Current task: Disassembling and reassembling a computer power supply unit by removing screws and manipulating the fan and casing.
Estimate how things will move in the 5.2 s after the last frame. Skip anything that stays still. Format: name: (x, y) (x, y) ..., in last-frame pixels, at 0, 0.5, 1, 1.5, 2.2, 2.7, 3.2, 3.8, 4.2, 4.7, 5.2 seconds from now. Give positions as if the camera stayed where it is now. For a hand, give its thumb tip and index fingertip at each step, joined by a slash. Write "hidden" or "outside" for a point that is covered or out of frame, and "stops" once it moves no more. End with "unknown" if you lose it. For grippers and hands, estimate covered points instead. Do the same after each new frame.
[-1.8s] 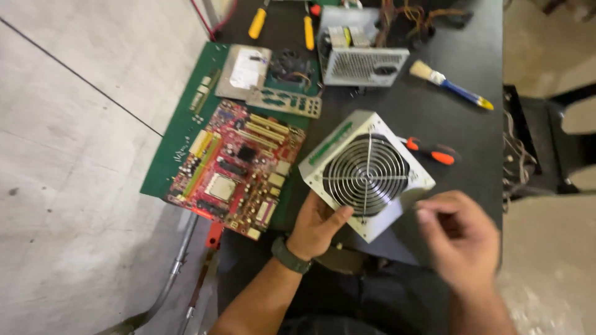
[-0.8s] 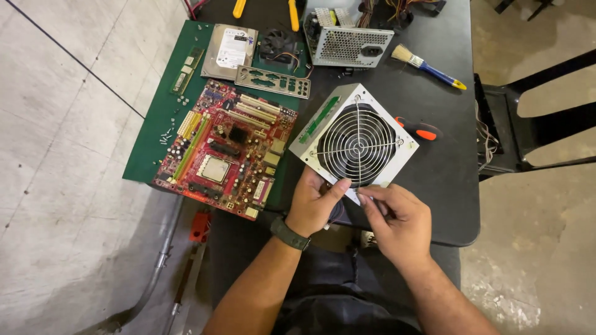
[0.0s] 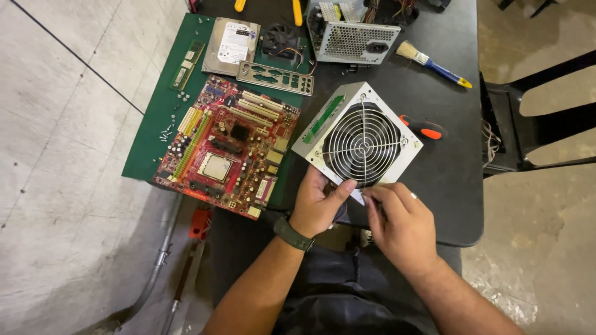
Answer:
power supply cover with fan: (359, 142) (356, 142) (356, 144) (356, 144) (357, 134) (384, 119) (384, 118) (389, 123) (381, 118) (387, 121) (390, 121)
orange and black screwdriver: (421, 128) (421, 128) (421, 128) (421, 128) (522, 187) (487, 245) (491, 245) (492, 242) (483, 259) (484, 244) (486, 243)
small fan screw: (361, 192) (359, 190) (360, 188) (362, 187) (364, 179) (394, 176) (394, 176) (403, 183) (394, 181) (395, 185) (401, 187)
left hand: (354, 183)/(338, 147) (351, 181)/(336, 145) (349, 182)/(336, 147) (346, 175)/(331, 143) (346, 169)/(332, 137) (378, 174)/(362, 134) (378, 176)/(364, 136) (394, 187)/(390, 151) (385, 181)/(374, 140) (385, 184)/(371, 139) (393, 186)/(378, 140)
right hand: (369, 198)/(368, 193) (369, 194)/(364, 192) (371, 193)/(370, 188) (423, 142)/(450, 104) (550, 208)/(542, 191) (509, 276)/(520, 253) (513, 279)/(525, 256) (530, 271)/(515, 250) (526, 295)/(486, 285) (542, 262)/(498, 253) (495, 270)/(527, 255)

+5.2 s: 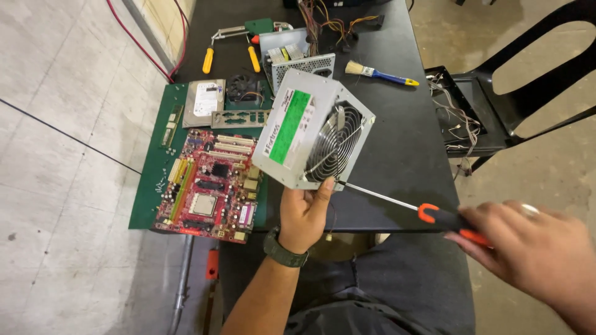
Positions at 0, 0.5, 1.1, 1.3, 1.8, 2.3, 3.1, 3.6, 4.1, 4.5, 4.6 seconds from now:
power supply cover with fan: (314, 130) (318, 133) (321, 138) (328, 144) (331, 135) (337, 160) (335, 158) (342, 161) (365, 147) (356, 150) (353, 148)
orange and black screwdriver: (432, 215) (434, 215) (427, 233) (419, 240) (415, 242) (438, 169) (398, 163) (400, 164) (405, 172) (418, 184) (422, 184)
left hand: (330, 182)/(311, 148) (334, 185)/(312, 148) (338, 194)/(322, 155) (341, 198)/(332, 161) (339, 188)/(335, 155) (307, 165)/(313, 153) (299, 170)/(307, 164) (312, 175)/(312, 161) (326, 158)/(330, 134) (351, 115)/(357, 109) (354, 110)/(358, 105)
right hand: (449, 238)/(473, 218) (447, 239)/(454, 210) (438, 246)/(437, 250) (430, 238)/(412, 255) (416, 237)/(407, 266) (412, 159)/(394, 160) (376, 161)/(378, 179) (383, 168)/(377, 172) (386, 172)/(379, 163) (395, 182)/(397, 200) (401, 183)/(401, 200)

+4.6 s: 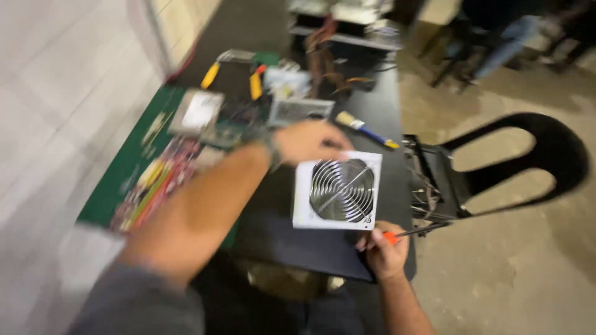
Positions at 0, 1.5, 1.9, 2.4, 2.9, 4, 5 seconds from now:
power supply cover with fan: (338, 191) (303, 184) (315, 191) (319, 194) stops
orange and black screwdriver: (393, 237) (387, 218) (377, 220) (368, 222) stops
left hand: (346, 157)/(350, 153) (275, 185)/(281, 168) (283, 188)/(291, 163) (296, 180)/(298, 167) (298, 179)/(298, 167) (301, 174)/(297, 165) (304, 177)/(299, 167)
right hand: (374, 233)/(371, 249) (372, 209)/(366, 227) (360, 211)/(356, 227) (359, 217)/(350, 212) (358, 219)/(349, 215) stops

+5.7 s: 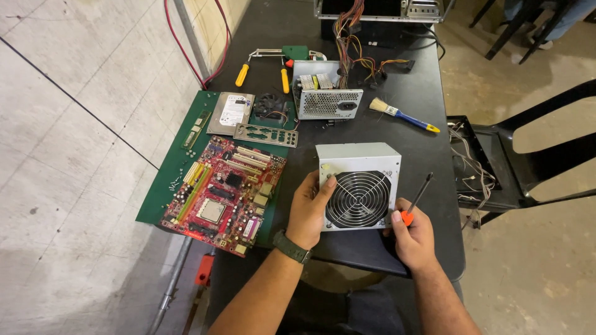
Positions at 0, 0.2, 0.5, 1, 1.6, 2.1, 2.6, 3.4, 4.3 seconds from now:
power supply cover with fan: (359, 188) (356, 189) (350, 186) (342, 190) (321, 188) (321, 188) (321, 188) (325, 192) (410, 205)
orange and black screwdriver: (408, 216) (409, 216) (426, 213) (413, 182) (344, 199) (170, 142) (176, 148) (181, 156) (181, 156)
left hand: (337, 176)/(336, 166) (334, 178)/(334, 167) (317, 161)/(323, 162) (302, 185)/(306, 174) (341, 216)/(332, 210) (172, 154)/(168, 156) (170, 162)/(173, 152) (303, 184)/(290, 183) (371, 200)/(369, 202)
right hand: (396, 212)/(389, 221) (398, 211)/(390, 219) (415, 205)/(400, 211) (402, 194)/(411, 173) (392, 186)/(344, 174) (387, 173)/(378, 172) (381, 169)/(371, 176) (370, 191)/(372, 186) (440, 192)/(434, 180)

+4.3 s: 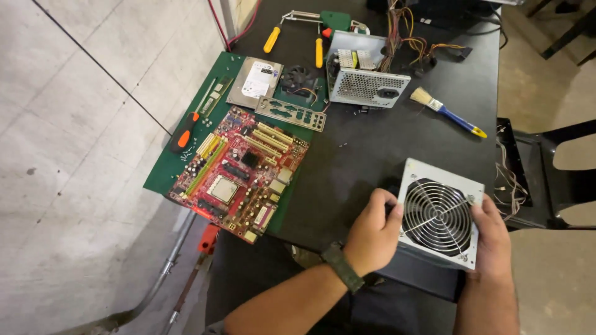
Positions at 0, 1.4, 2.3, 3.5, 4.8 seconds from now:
power supply cover with fan: (440, 216) (431, 215) outside (469, 104) (469, 104)
open power supply base with circuit board and cables: (365, 72) (397, 54) (459, 194) (476, 278) (389, 224)
left hand: (398, 206)/(395, 206) (381, 55)/(385, 38) (403, 242)/(407, 238) (423, 296)/(428, 293) (421, 287)/(420, 258)
right hand: (475, 206)/(469, 191) (469, 203)/(459, 195) outside outside/(542, 211) (466, 301)/(477, 273)

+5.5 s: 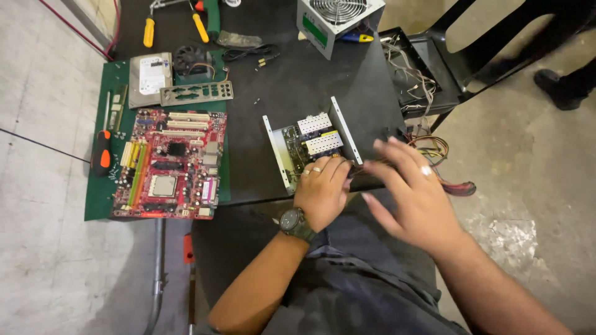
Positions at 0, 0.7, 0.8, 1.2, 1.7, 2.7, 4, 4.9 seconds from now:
left hand: (351, 178)/(351, 162) (350, 182)/(352, 166) (350, 183)/(351, 165) (352, 185)/(353, 167) (355, 185)/(356, 176) (354, 181)/(359, 173) (358, 177)/(371, 150) (349, 172)/(368, 152)
right hand: (364, 196)/(365, 164) (358, 188)/(367, 175) (364, 176)/(368, 174) (361, 197)/(366, 177) (360, 196)/(364, 176) (358, 190)/(364, 177) (361, 185)/(363, 169) (359, 175)/(365, 171)

